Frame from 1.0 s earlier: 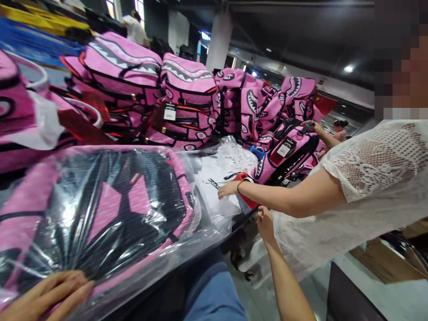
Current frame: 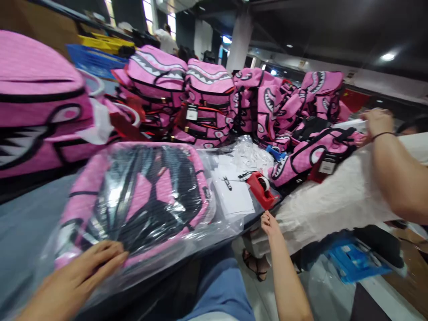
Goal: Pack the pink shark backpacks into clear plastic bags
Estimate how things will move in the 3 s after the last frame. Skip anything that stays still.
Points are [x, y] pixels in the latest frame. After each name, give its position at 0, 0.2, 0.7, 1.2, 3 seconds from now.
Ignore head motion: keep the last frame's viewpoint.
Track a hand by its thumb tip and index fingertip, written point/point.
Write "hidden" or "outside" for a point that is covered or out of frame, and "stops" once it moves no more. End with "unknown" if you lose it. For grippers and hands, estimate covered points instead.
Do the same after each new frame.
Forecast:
pink shark backpack in clear plastic bag: [139, 203] [153, 199] [150, 200] [155, 200] [158, 197]
left hand: [110, 262]/[125, 262] [130, 250]/[124, 265] [128, 250]/[121, 266] [111, 274]/[100, 280] [76, 275]/[52, 289]
right hand: [266, 203]/[271, 216] [251, 210]/[252, 219] [173, 235]/[179, 215] [169, 258]/[177, 233] [244, 208]/[246, 216]

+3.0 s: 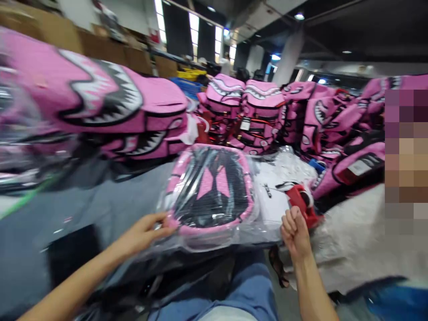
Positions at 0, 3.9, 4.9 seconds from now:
pink shark backpack in clear plastic bag: [211, 190] outside outside
pink shark backpack: [97, 94] [208, 217] [194, 206]
left hand: [171, 231]/[159, 235] [145, 210]/[147, 204] [128, 171]/[114, 182]
right hand: [289, 215]/[288, 224] [252, 212]/[255, 213] [137, 188]/[134, 177]

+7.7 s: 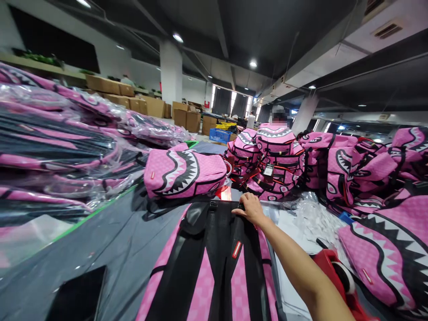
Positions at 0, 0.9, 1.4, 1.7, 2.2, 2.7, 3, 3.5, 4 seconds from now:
pink shark backpack: [214, 266] [216, 283] [216, 267] [213, 274] [212, 271] [211, 266] [212, 263] [211, 264] [209, 245]
right hand: [231, 209]/[239, 203] [235, 226]/[236, 219] [232, 214]/[233, 209] [218, 258]/[219, 240] [225, 244]/[222, 233] outside [200, 300]/[200, 292] [239, 230]/[238, 227] [274, 213]/[274, 216]

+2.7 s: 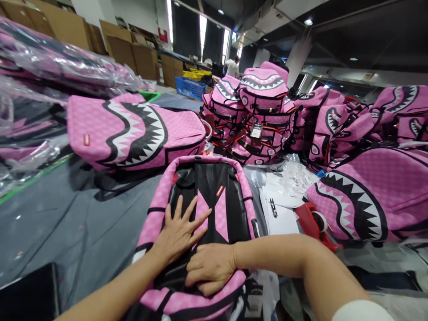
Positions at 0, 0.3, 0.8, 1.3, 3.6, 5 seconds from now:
pink shark backpack: [199, 230] [201, 228] [200, 230] [197, 209] [212, 206] [212, 206]
left hand: [201, 225]/[208, 209] [202, 240]/[205, 219] [220, 217]/[217, 196] [217, 221]/[216, 201] unknown
right hand: [192, 293]/[189, 284] [192, 262]/[191, 255] [226, 196]/[225, 193] [259, 175]/[260, 178] unknown

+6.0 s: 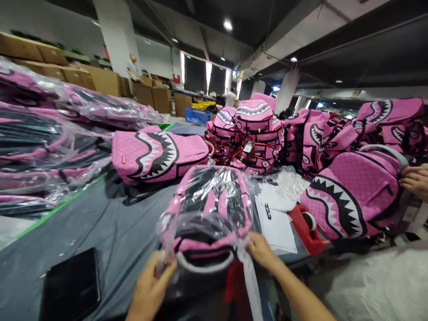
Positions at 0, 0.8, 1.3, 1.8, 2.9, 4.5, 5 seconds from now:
clear plastic bag: [207, 218] [203, 221] [203, 221] [203, 221] [220, 211] [207, 248] [212, 241]
white translucent pouch: [249, 276] [246, 255] [246, 291] [247, 291] hidden hidden hidden
left hand: [161, 249]/[157, 254] [233, 272]/[244, 258] [236, 288]/[243, 289] [240, 287]/[250, 290] unknown
right hand: [251, 242]/[249, 244] [258, 283]/[250, 268] [260, 283]/[257, 290] [253, 304]/[251, 315] [269, 237]/[260, 234] [277, 267]/[281, 281] [281, 256]/[281, 269]

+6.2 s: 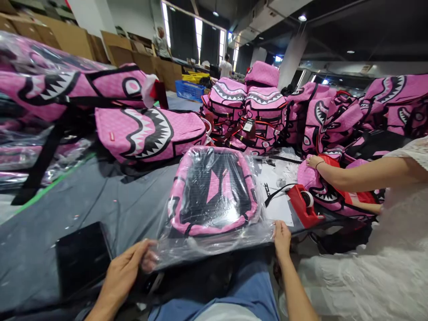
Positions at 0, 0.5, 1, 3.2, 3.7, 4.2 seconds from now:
left hand: [148, 240]/[152, 243] [218, 243]/[210, 236] [212, 235]/[208, 239] unknown
right hand: [279, 217]/[274, 224] [281, 217]/[276, 223] [282, 216]/[276, 222] [327, 210]/[328, 218] [297, 225]/[294, 235] [230, 229]/[237, 225]

